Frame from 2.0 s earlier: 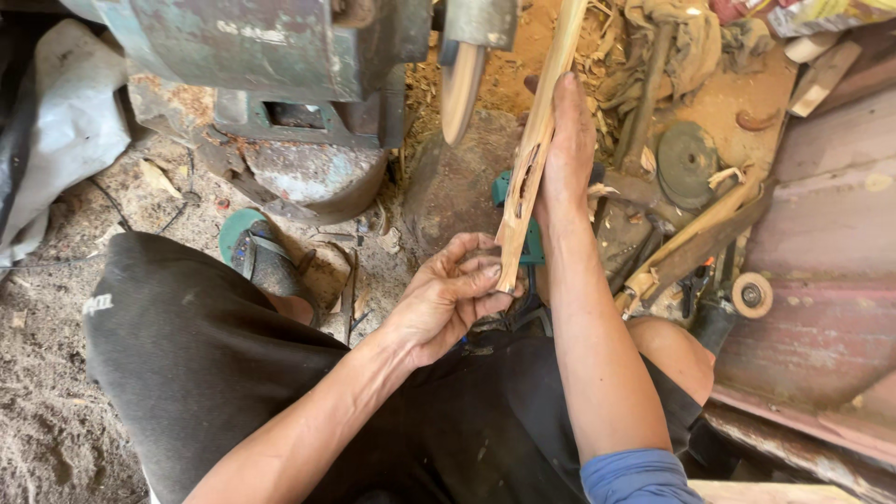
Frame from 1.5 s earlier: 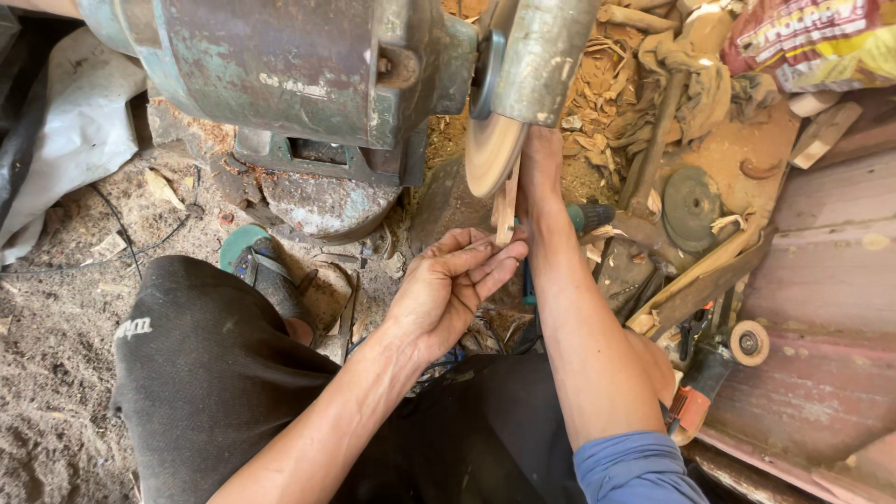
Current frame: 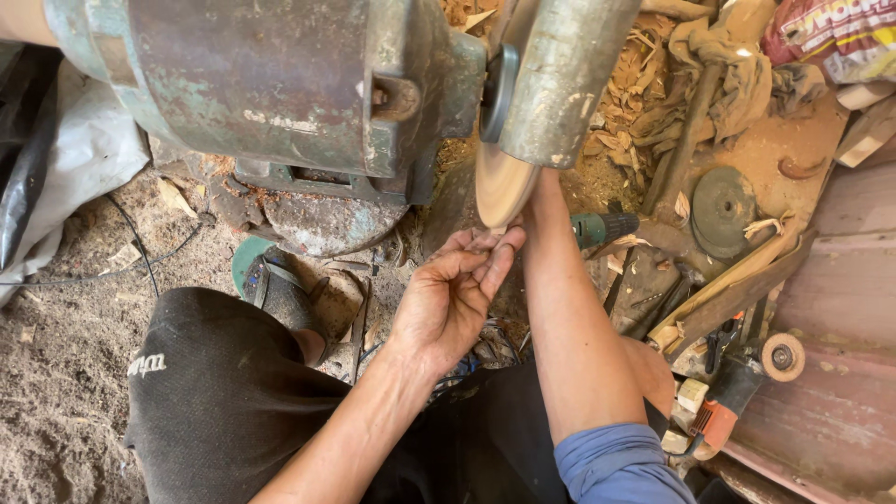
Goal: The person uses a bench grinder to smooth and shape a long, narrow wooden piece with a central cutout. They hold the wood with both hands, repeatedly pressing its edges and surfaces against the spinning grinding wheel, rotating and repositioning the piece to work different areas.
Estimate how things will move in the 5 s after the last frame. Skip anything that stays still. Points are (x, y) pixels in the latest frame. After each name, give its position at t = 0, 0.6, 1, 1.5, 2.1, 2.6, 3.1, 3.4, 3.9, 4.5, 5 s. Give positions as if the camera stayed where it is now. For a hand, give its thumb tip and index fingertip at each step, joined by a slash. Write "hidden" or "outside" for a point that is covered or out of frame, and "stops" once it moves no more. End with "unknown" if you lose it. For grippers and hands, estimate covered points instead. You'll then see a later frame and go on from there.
long carved wooden piece with cutout: (498, 230) (491, 234) (490, 240) (520, 229) (506, 238) (501, 242) (501, 245) (501, 248) (498, 248) (506, 245) (509, 240)
left hand: (482, 254)/(484, 234) (482, 264)/(488, 241) (476, 273)/(482, 254) (489, 298)/(491, 290) (483, 299)/(487, 289) (480, 267)/(485, 257) (481, 266)/(487, 258) (482, 283)/(487, 274) (483, 308)/(485, 297) (488, 289)/(492, 280) (481, 264)/(488, 255)
right hand: (528, 105)/(507, 106) (526, 107)/(504, 108) (526, 112)/(502, 113) (569, 133)/(549, 123) (565, 138)/(533, 132) (550, 123)/(529, 112) (551, 124)/(532, 111) (550, 133)/(533, 120) (528, 141)/(510, 145) (554, 132)/(541, 118) (554, 118)/(539, 108)

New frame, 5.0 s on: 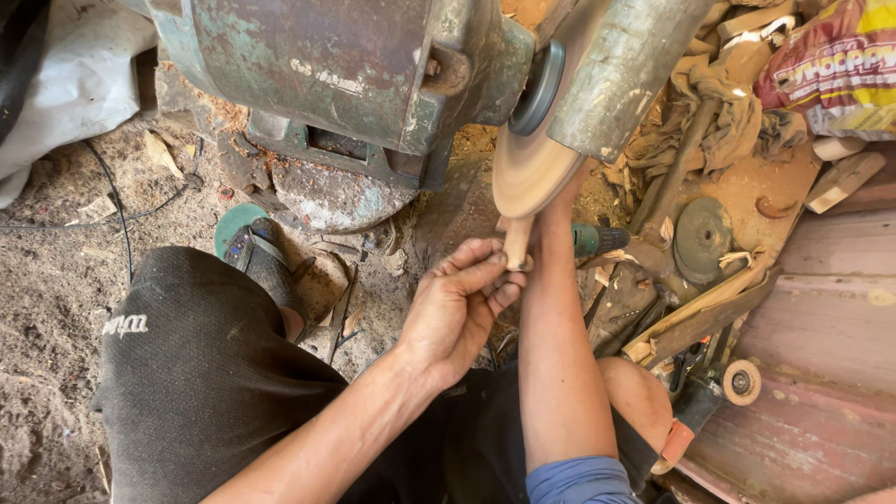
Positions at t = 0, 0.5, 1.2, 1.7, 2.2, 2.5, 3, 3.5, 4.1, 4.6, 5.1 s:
long carved wooden piece with cutout: (518, 237) (545, 234) (521, 228) (513, 236) (532, 242) (645, 180) (646, 182) (577, 208) (545, 232) (535, 235) (536, 235)
left hand: (497, 255)/(506, 247) (505, 274)/(517, 262) (495, 246)/(503, 234) (485, 262)/(487, 249) (511, 313)/(503, 295) (542, 351)/(532, 326) (550, 359)/(539, 317) (529, 316)/(527, 269) (520, 257)/(526, 230) (512, 263)/(517, 238) (515, 313)/(510, 277)
right hand: (573, 123)/(557, 111) (591, 130)/(573, 118) (584, 106)/(563, 99) (577, 116)/(556, 109) (604, 158)/(586, 147) (683, 184)/(638, 158) (686, 181)/(634, 148) (643, 152)/(611, 126) (619, 107)/(589, 96) (601, 112)/(584, 102) (582, 164)/(585, 148)

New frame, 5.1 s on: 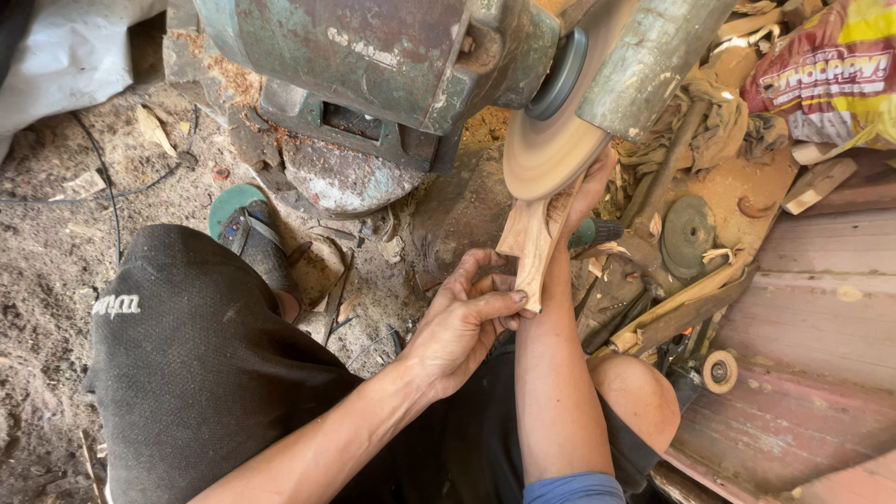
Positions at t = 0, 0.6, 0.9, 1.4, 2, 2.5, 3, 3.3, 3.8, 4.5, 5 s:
long carved wooden piece with cutout: (538, 224) (540, 225) (534, 223) (526, 225) (535, 220) (525, 221) (538, 230) (601, 194) (592, 193) (559, 225) (545, 227)
left hand: (518, 299)/(513, 264) (516, 250)/(511, 222) (514, 233)/(519, 212) (503, 244)/(508, 224) (508, 232)/(513, 226) (498, 237)/(503, 228) (507, 285)/(502, 257) (538, 324)/(528, 267) (538, 305)/(533, 245) (531, 242)/(531, 210) (517, 244)/(523, 213)
right hand: (584, 156)/(587, 141) (603, 121)/(589, 110) (598, 107)/(582, 98) (594, 111)/(580, 103) (589, 107)/(575, 103) (574, 109)/(560, 107) (592, 152)/(578, 147) (645, 171)/(617, 163) (648, 155)/(616, 134) (623, 103)/(598, 87) (593, 97)/(569, 85)

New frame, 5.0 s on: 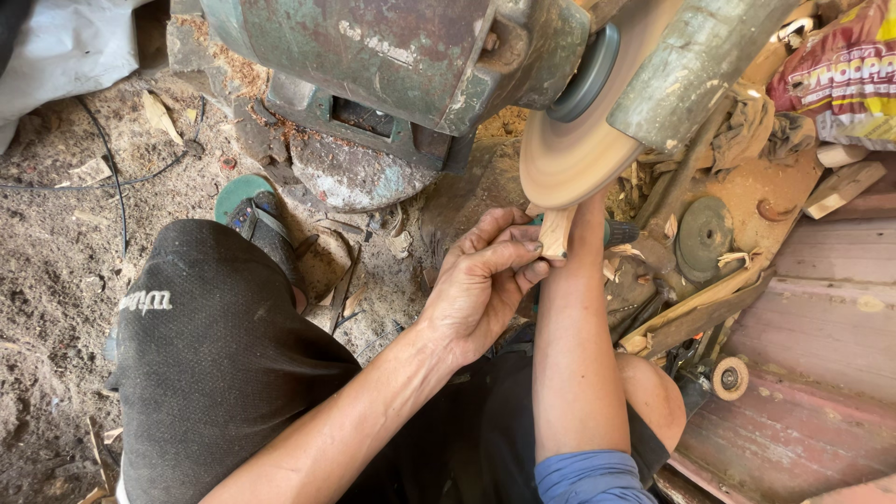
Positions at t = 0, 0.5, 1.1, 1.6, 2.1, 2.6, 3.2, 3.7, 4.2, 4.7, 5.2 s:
long carved wooden piece with cutout: (556, 228) (545, 229) (552, 227) (541, 226) (547, 232) (553, 227) (541, 221) (532, 223) (526, 229) (547, 222) (536, 220)
left hand: (530, 248)/(536, 215) (515, 257)/(521, 224) (522, 255)/(532, 224) (516, 248)/(519, 223) (518, 284)/(516, 239) (527, 244)/(534, 220) (522, 235)/(523, 221) (509, 246)/(514, 228) (501, 259)/(507, 242) (527, 236)/(533, 220) (515, 239)/(516, 226)
right hand: (609, 94)/(584, 80) (607, 111)/(586, 97) (617, 133)/(599, 118) (613, 115)/(595, 101) (603, 151)/(589, 134) (627, 117)/(611, 102) (600, 101)/(582, 90) (594, 107)/(577, 95) (596, 152)/(585, 140) (616, 101)/(596, 90) (598, 106)/(579, 94)

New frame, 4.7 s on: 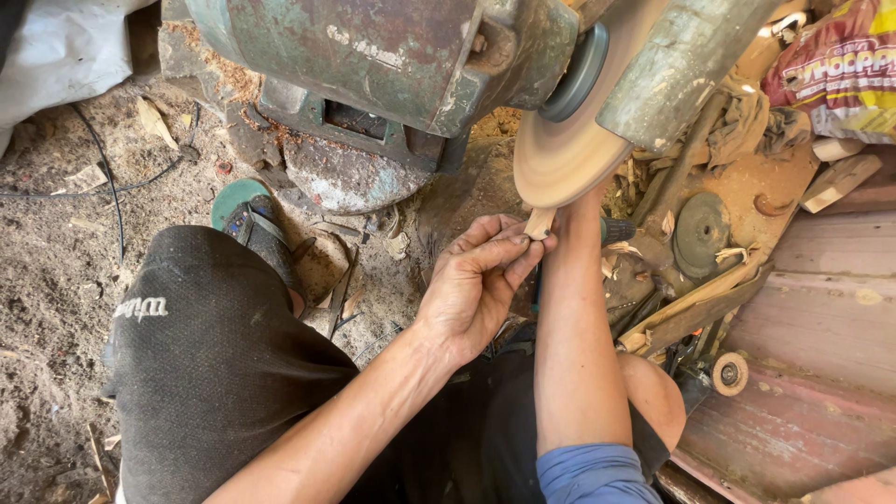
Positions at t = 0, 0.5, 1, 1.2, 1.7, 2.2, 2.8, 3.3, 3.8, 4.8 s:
long carved wooden piece with cutout: (539, 223) (528, 221) (522, 229) (545, 227) (548, 230) (530, 230) (532, 235) (539, 224) (529, 223) (539, 231)
left hand: (518, 238)/(523, 222) (506, 241)/(507, 228) (494, 269)/(502, 247) (518, 288)/(514, 256) (521, 258)/(522, 238) (502, 257)/(510, 235) (504, 291)/(511, 261) (511, 239)/(514, 228) (504, 236)/(505, 221) (508, 269)/(502, 251)
right hand: (607, 101)/(587, 90) (589, 106)/(569, 95) (591, 139)/(577, 126) (604, 147)/(597, 133) (613, 113)/(600, 105) (588, 132)/(576, 127) (594, 149)/(578, 142) (616, 125)/(593, 113) (587, 113)/(566, 107) (605, 156)/(590, 146)

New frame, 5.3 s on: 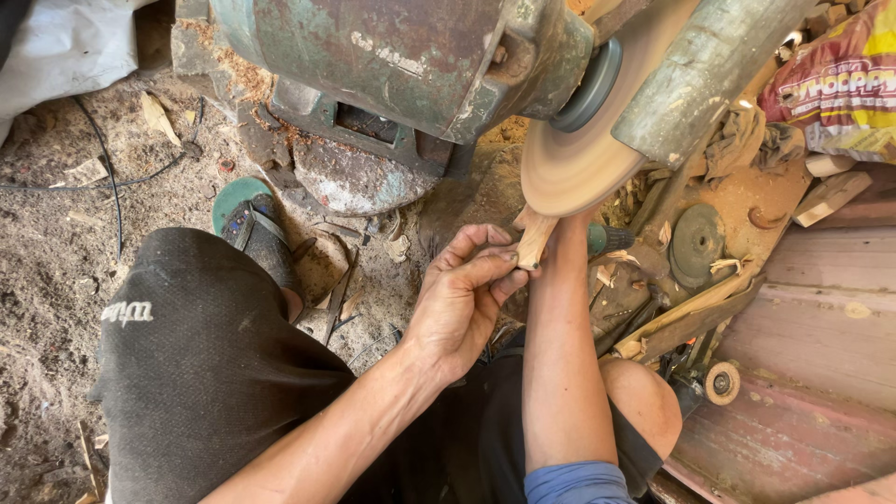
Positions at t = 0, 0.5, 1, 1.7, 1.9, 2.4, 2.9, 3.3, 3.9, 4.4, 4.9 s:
long carved wooden piece with cutout: (536, 235) (540, 241) (568, 225) (553, 234) (548, 232) (566, 230) (558, 232) (577, 242) (612, 344) (594, 279) (552, 246)
left hand: (507, 257)/(502, 240) (515, 302)/(510, 276) (538, 327)/(510, 261) (523, 254)/(534, 223) (521, 252)/(530, 223) (532, 301)/(524, 240) (524, 265)/(525, 217) (532, 314)/(543, 276) (534, 370)/(571, 306) (518, 340)/(518, 278) (507, 305)/(491, 260)
right hand: (589, 170)/(576, 163) (592, 173)/(582, 164) (626, 165)/(616, 141) (619, 129)/(613, 112) (608, 148)/(604, 131) (614, 147)/(616, 128) (612, 160)/(615, 144) (621, 178)/(631, 158) (609, 283)/(556, 319) (686, 289)/(644, 247) (611, 236)/(606, 184)

